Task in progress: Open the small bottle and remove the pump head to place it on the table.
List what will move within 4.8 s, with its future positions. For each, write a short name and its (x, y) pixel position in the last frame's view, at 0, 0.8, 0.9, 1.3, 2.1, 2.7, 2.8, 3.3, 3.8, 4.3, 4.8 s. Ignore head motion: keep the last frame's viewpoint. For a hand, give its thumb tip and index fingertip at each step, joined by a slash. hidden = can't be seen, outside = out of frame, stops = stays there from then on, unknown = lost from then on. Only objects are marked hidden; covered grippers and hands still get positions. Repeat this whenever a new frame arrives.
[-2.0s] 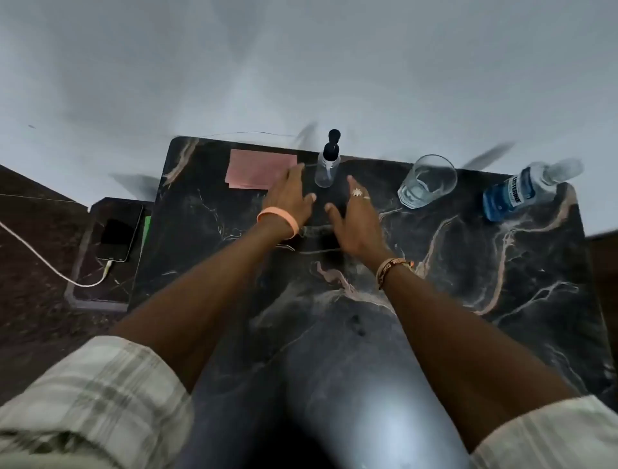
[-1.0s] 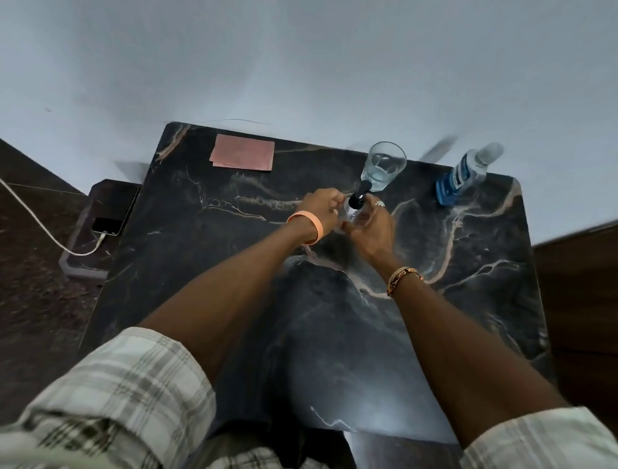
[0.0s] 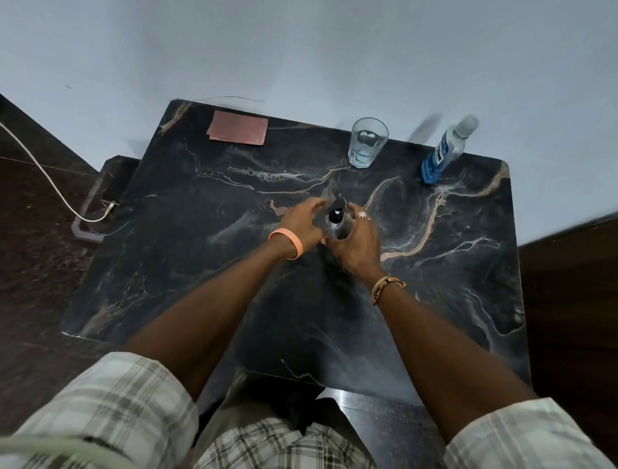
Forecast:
left hand: (322, 234)/(325, 204) (343, 224)/(335, 204) (341, 225)/(341, 203) (338, 229)/(344, 208) (335, 229)/(341, 210) (335, 229)/(337, 210) (339, 230)/(335, 196) (342, 230)/(337, 194) (336, 230)/(338, 206) stops
right hand: (320, 237)/(347, 207) (335, 230)/(335, 223) (335, 228)/(336, 225) (332, 232)/(337, 226) stops

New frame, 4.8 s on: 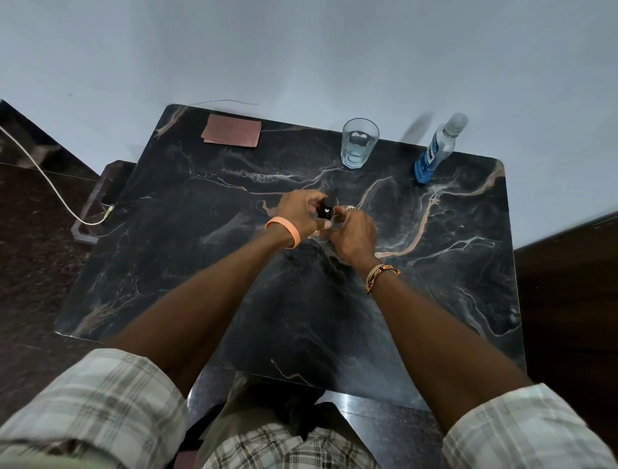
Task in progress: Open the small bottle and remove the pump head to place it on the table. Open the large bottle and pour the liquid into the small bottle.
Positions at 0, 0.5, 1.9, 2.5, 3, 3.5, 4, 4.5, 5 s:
black pump head with tube: (325, 210) (326, 205) (326, 205) (329, 199) (273, 153) (213, 228) (226, 239) (236, 221) (236, 221)
left hand: (329, 228)/(328, 207) (332, 228)/(330, 207) (333, 222)/(325, 210) (334, 223)/(331, 203) (288, 172)/(277, 147) (229, 234)/(219, 216) (230, 247)/(228, 228) (249, 171)/(230, 145) (412, 156)/(421, 134)
right hand: (319, 229)/(326, 224) (320, 230)/(326, 224) (320, 231)/(326, 222) (328, 219)/(331, 218) (283, 168)/(283, 145) (233, 227)/(227, 220) (238, 240)/(230, 230) (295, 146)/(298, 129) (463, 135)/(504, 124)

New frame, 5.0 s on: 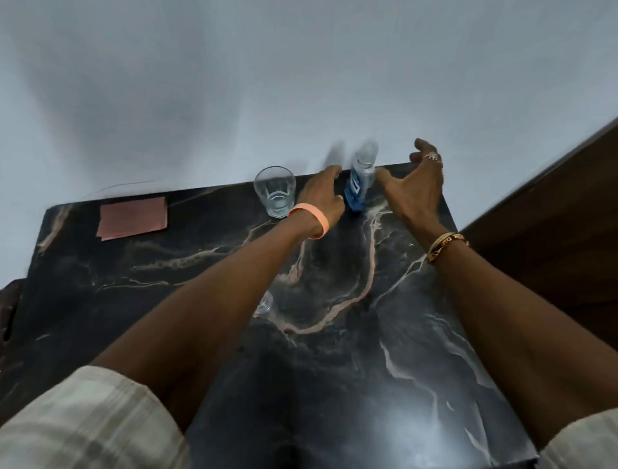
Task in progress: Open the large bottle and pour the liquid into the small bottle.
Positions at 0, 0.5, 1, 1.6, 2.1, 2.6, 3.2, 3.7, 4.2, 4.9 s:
blue mouthwash bottle: (359, 184) (364, 182) (386, 236) (388, 295) (392, 310) stops
translucent white bottle cap: (367, 153) (370, 154) (395, 204) (395, 270) (400, 279) stops
left hand: (336, 198)/(337, 170) (344, 194)/(357, 177) (363, 237)/(371, 222) (361, 300)/(372, 281) (401, 290)/(417, 268) (396, 292)/(404, 260) (404, 292)/(413, 266) (396, 293)/(417, 264) (394, 295)/(418, 262) (402, 294)/(415, 259)
right hand: (378, 166)/(415, 142) (351, 182)/(366, 170) (375, 239)/(391, 220) (379, 308)/(395, 278) (389, 293)/(390, 289) (383, 289)/(391, 279) (382, 290)/(391, 279) (383, 290)/(389, 286) (381, 289)/(391, 282) (381, 289)/(392, 279)

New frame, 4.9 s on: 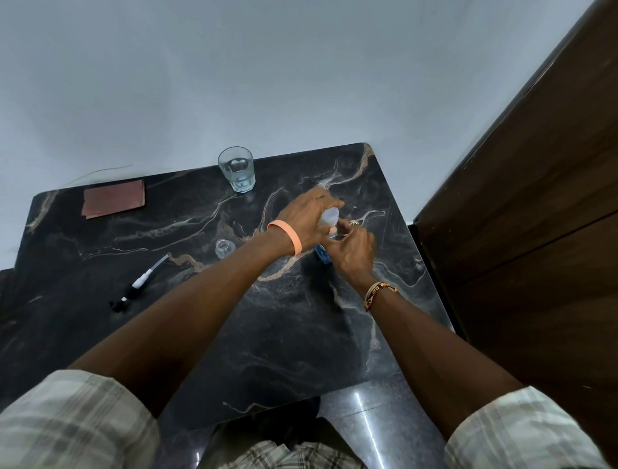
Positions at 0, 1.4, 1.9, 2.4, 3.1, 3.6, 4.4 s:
left hand: (331, 227)/(339, 200) (327, 224)/(335, 201) (328, 226)/(335, 198) (331, 231)/(333, 196) (327, 233)/(331, 199) (319, 227)/(332, 209) (324, 223)/(325, 201)
right hand: (316, 227)/(329, 224) (317, 226)/(329, 222) (317, 227)/(330, 222) (316, 229)/(329, 223) (314, 233)/(331, 220) (325, 230)/(336, 210) (321, 217)/(333, 200)

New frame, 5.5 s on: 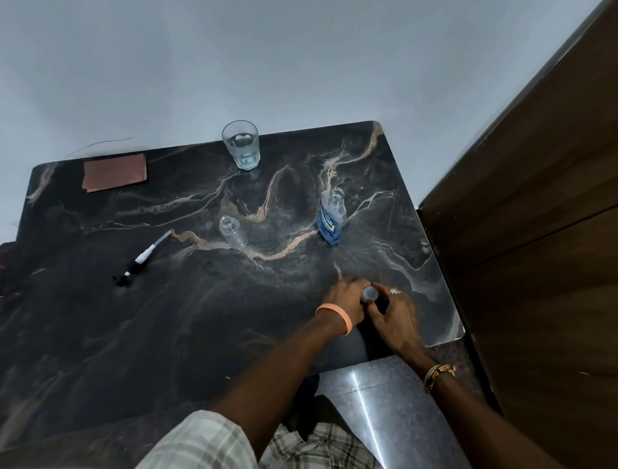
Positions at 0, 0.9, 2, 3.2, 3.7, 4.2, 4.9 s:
small clear bottle: (234, 233) (234, 233) (281, 167) (254, 189) (238, 114) (230, 72) (229, 66)
blue mouthwash bottle: (331, 219) (331, 219) (331, 219) (313, 175) (299, 82) (295, 26) (293, 7)
left hand: (361, 304)/(368, 291) (234, 249)/(212, 231) (297, 185)/(282, 159) (274, 207)/(256, 184) (262, 132)/(234, 105) (255, 89)/(223, 62) (255, 82)/(222, 56)
right hand: (368, 300)/(367, 292) (262, 245)/(267, 226) (349, 144)/(348, 117) (305, 186)/(321, 156) (299, 94)/(301, 44) (310, 43)/outside (317, 25)/outside

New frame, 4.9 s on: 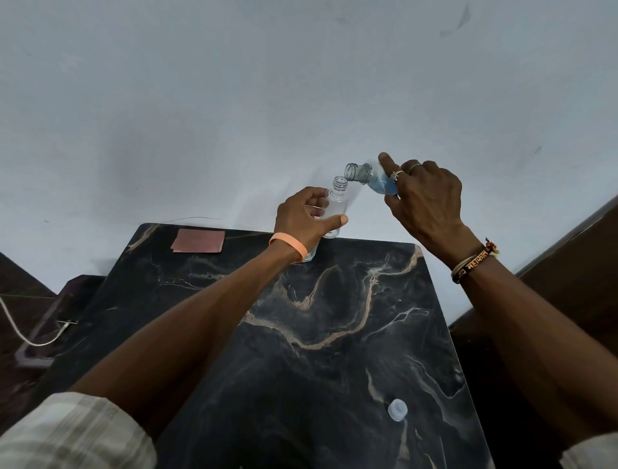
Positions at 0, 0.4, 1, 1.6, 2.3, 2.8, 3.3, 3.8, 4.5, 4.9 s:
right hand: (396, 191)/(390, 157) (395, 192)/(387, 154) (394, 190)/(385, 154) (394, 186)/(384, 150) stops

